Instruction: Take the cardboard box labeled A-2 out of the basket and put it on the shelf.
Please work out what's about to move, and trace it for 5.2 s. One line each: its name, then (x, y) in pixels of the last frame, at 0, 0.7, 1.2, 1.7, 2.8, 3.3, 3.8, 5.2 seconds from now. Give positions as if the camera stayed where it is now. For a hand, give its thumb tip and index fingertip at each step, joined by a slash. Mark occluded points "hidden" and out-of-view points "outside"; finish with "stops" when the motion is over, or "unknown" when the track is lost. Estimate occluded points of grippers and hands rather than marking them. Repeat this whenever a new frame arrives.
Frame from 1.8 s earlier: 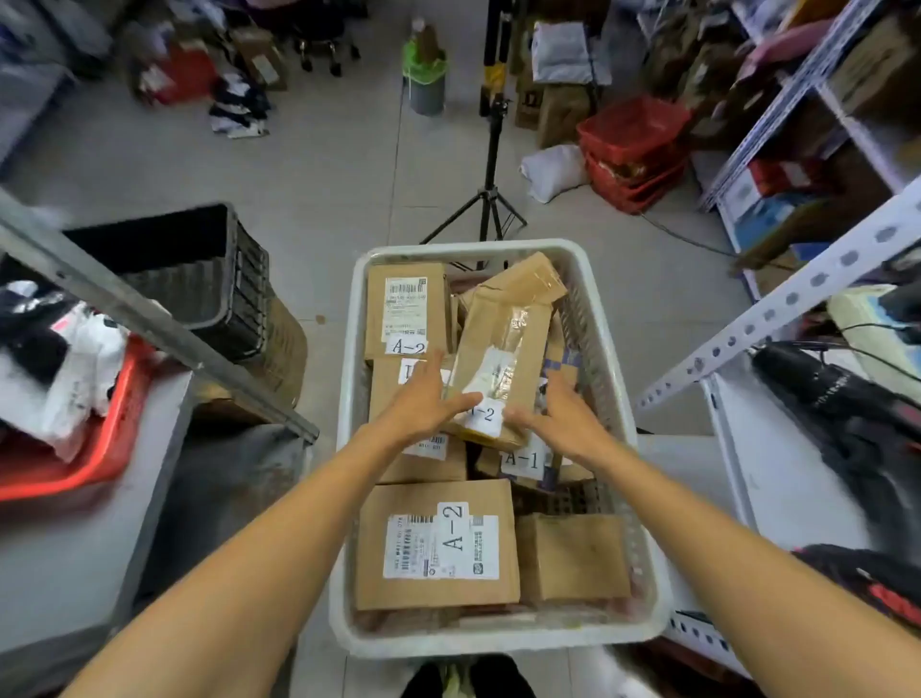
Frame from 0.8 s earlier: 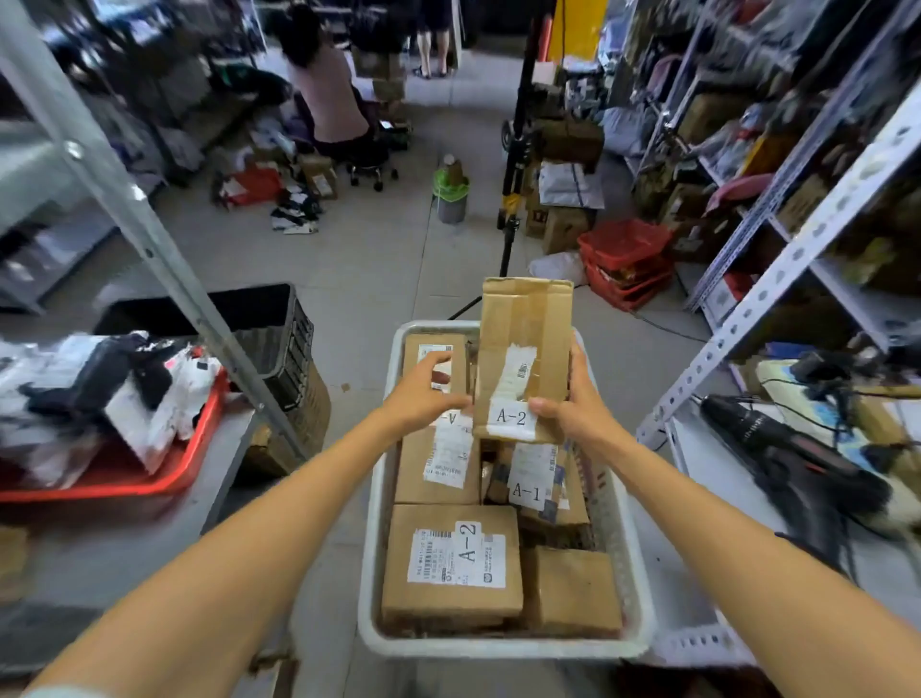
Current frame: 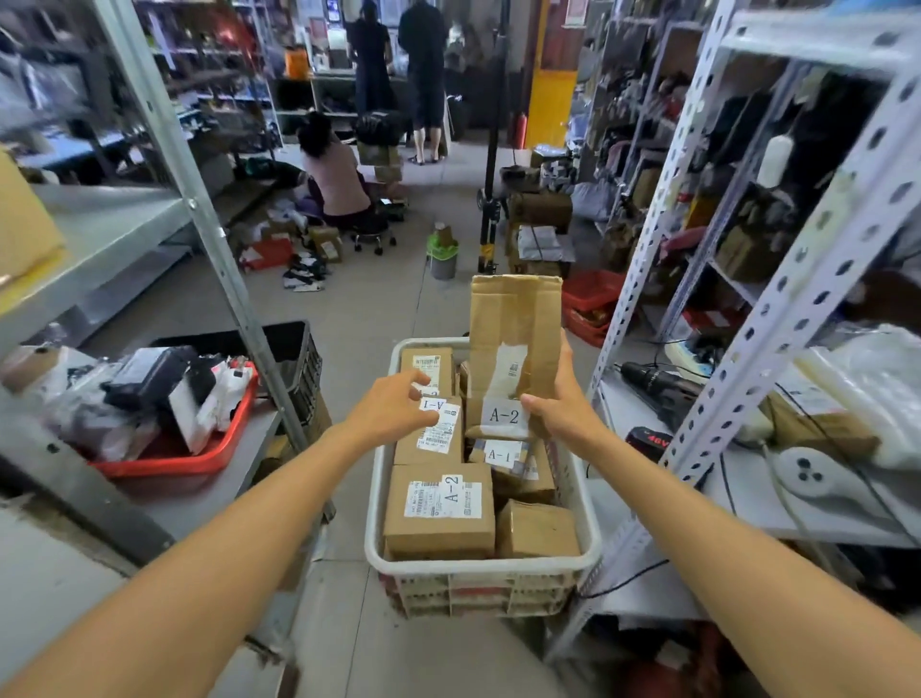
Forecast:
narrow taped cardboard box labeled A-2: (514, 357) outside hidden hidden hidden hidden hidden hidden
left hand: (439, 413)/(430, 378) (581, 590)/(582, 537) outside unknown
right hand: (522, 399)/(556, 324) outside/(909, 655) unknown

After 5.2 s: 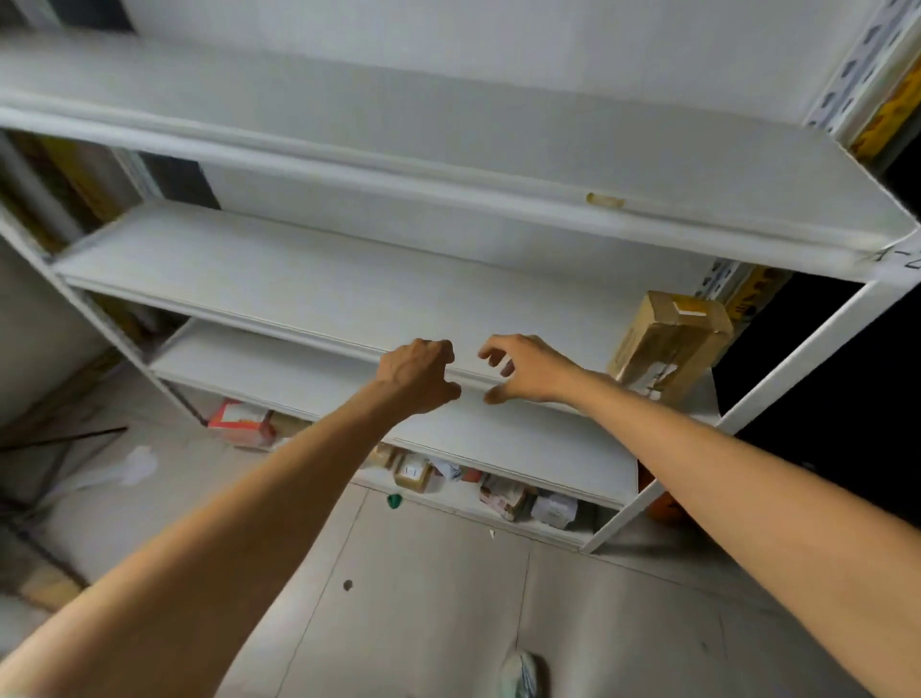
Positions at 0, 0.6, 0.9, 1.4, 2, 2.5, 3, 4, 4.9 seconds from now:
left hand: (458, 384)/(450, 352) (37, 598)/outside outside unknown
right hand: (481, 400)/(479, 354) (74, 553)/(27, 501) outside unknown

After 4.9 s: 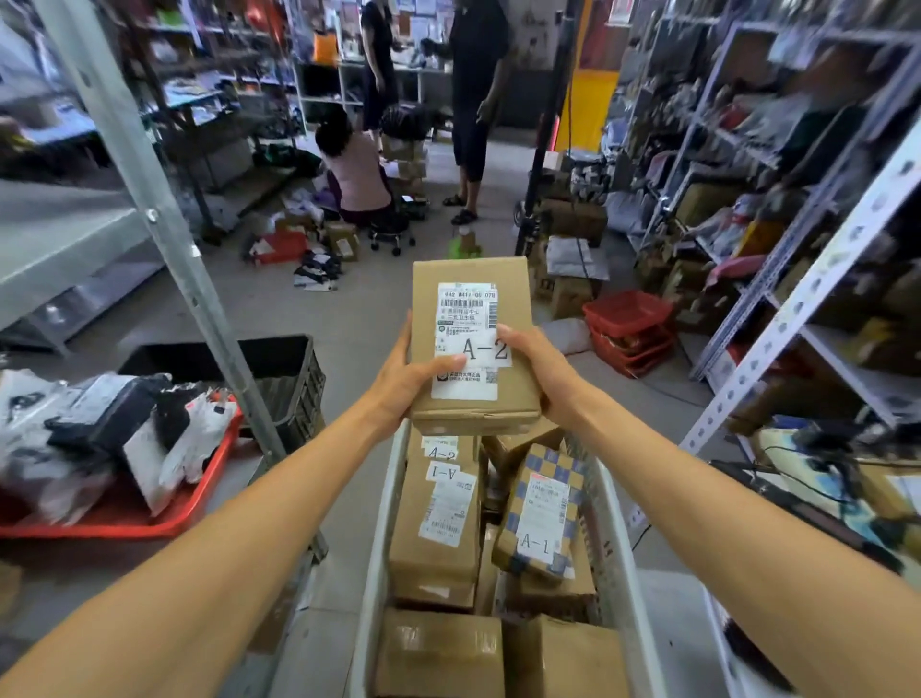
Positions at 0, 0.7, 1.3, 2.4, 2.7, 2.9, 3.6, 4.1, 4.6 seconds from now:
wide cardboard box labeled A-2 with shipping label: (473, 343) (465, 402) (575, 594) hidden hidden hidden hidden hidden hidden
left hand: (468, 366)/(445, 321) (451, 440)/(418, 339) outside/(528, 514) unknown
right hand: (489, 333)/(493, 329) (437, 442)/(520, 369) outside/(690, 624) unknown

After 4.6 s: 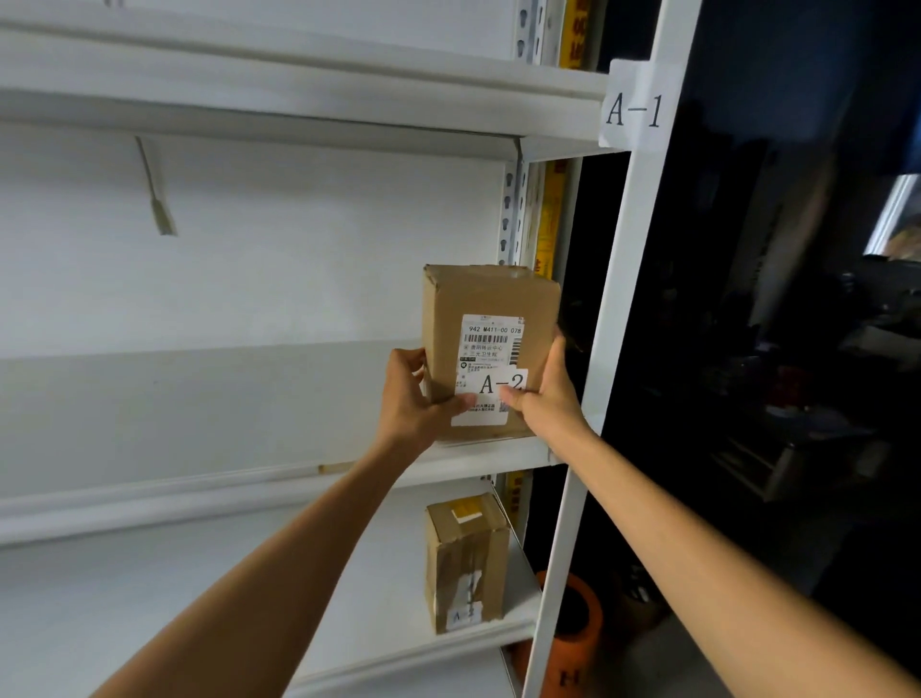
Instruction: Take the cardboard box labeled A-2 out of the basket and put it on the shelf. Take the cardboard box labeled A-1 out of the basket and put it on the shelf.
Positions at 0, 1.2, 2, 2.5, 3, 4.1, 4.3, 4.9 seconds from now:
left hand: (474, 397)/(430, 362) outside unknown
right hand: (496, 390)/(549, 331) outside unknown

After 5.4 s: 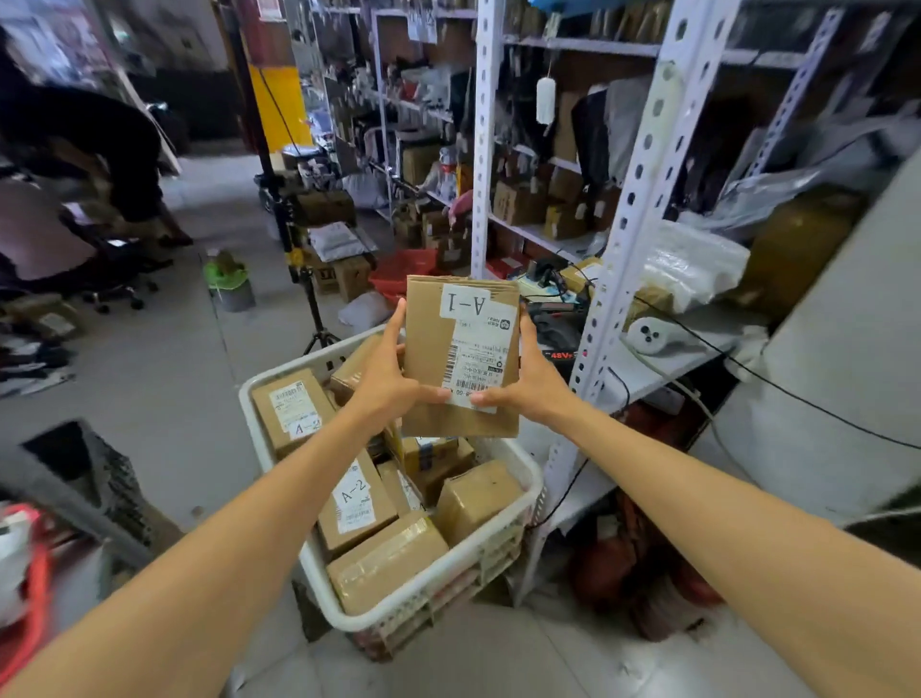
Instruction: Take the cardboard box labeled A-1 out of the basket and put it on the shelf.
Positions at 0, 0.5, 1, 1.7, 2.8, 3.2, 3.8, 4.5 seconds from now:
brown cardboard box labeled A-1: (460, 357) (582, 465) outside hidden hidden hidden hidden hidden
left hand: (452, 393)/(404, 301) (567, 509)/(508, 382) outside unknown
right hand: (470, 401)/(517, 308) (591, 519)/(654, 397) outside unknown

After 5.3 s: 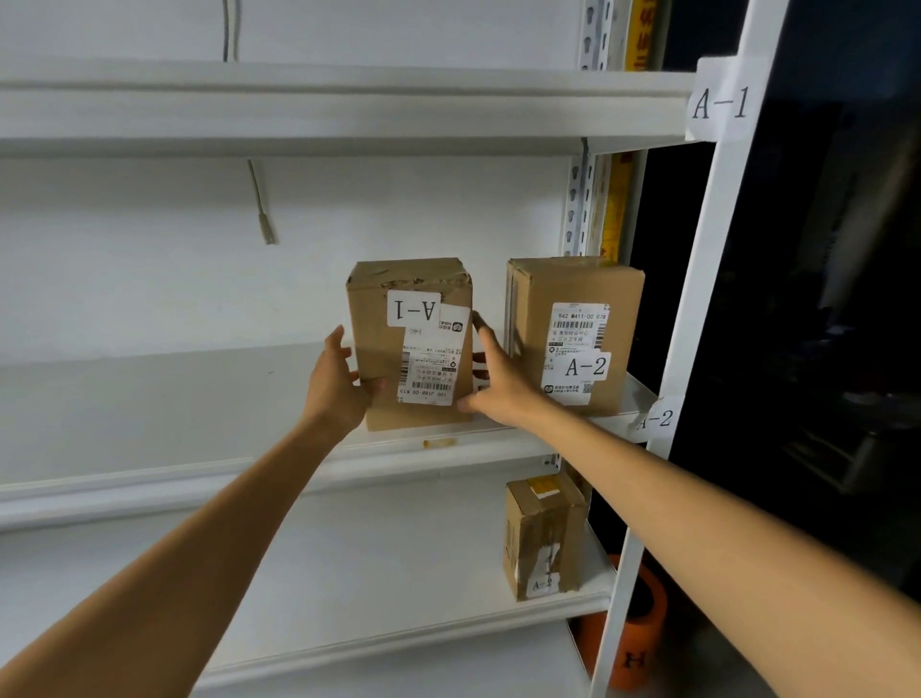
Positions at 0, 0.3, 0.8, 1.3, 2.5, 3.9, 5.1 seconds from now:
wide cardboard box labeled A-2 with shipping label: (574, 335) (574, 335) (579, 339) (583, 465) (451, 550) (471, 565) hidden
brown cardboard box labeled A-1: (412, 344) (411, 343) (411, 343) (411, 343) (411, 343) (571, 337) hidden
left hand: (383, 382)/(345, 329) (502, 397)/(498, 359) (560, 397)/(506, 302) (558, 533)/(498, 425) (449, 537)/(411, 517) (564, 387)/(515, 342) outside
right hand: (455, 405)/(471, 318) (558, 363)/(577, 324) (582, 371)/(628, 327) (568, 531)/(607, 475) (469, 569)/(495, 524) (583, 386)/(617, 351) outside

